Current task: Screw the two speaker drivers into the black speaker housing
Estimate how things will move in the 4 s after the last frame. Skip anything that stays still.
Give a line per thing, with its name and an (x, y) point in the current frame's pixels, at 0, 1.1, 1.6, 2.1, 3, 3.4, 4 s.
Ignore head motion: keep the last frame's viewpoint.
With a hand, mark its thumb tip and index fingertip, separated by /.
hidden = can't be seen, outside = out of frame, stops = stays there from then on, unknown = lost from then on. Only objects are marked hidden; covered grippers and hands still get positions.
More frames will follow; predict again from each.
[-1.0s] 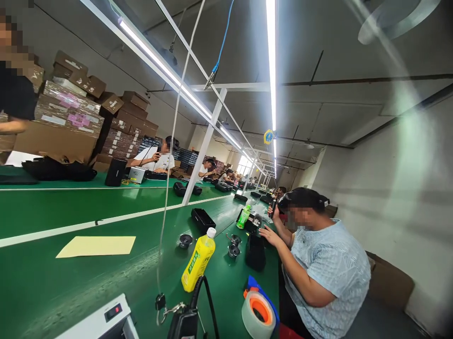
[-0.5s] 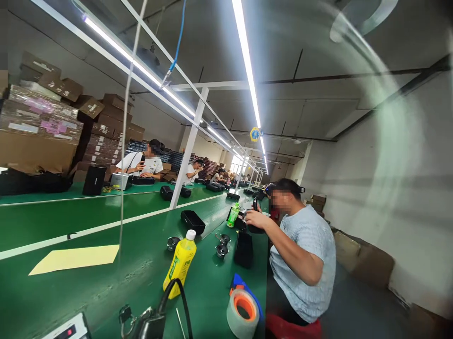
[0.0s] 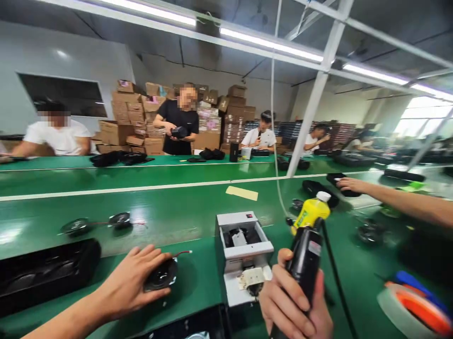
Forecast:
black electric screwdriver: (301, 278) (282, 244) (282, 259) outside outside outside (159, 315)
right hand: (317, 271)/(285, 253) (308, 263)/(260, 228) (310, 275)/(262, 228) unknown

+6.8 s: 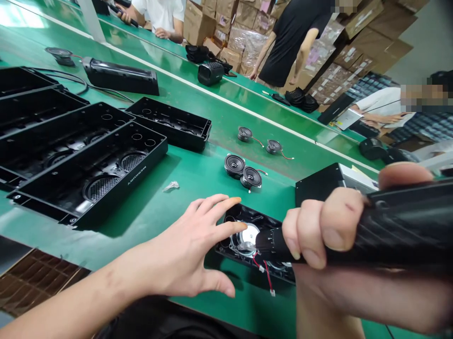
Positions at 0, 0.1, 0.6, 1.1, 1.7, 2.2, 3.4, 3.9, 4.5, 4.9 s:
black electric screwdriver: hidden (361, 225) (350, 217) (351, 216) (369, 256) (441, 246) outside outside outside (434, 263)
left hand: (237, 299)/(248, 227) (233, 296)/(246, 229) (235, 273)/(252, 231) (235, 269)/(254, 232) (240, 272)/(250, 242) (231, 254)/(250, 235) (244, 234)/(270, 248) (248, 247)/(277, 239) (248, 257)/(271, 245) (251, 261)/(271, 245)

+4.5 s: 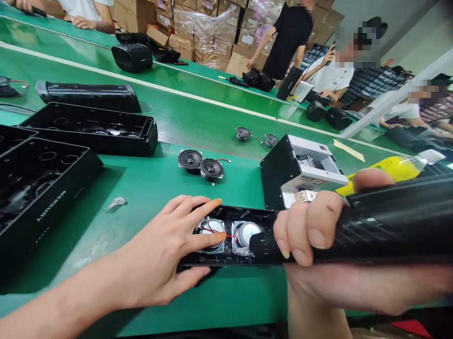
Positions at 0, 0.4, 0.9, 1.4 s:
black electric screwdriver: (368, 231) (333, 225) (324, 223) (322, 266)
left hand: (204, 260)/(227, 239) (208, 263)/(227, 238) (207, 264)/(226, 240) (209, 269)/(227, 240)

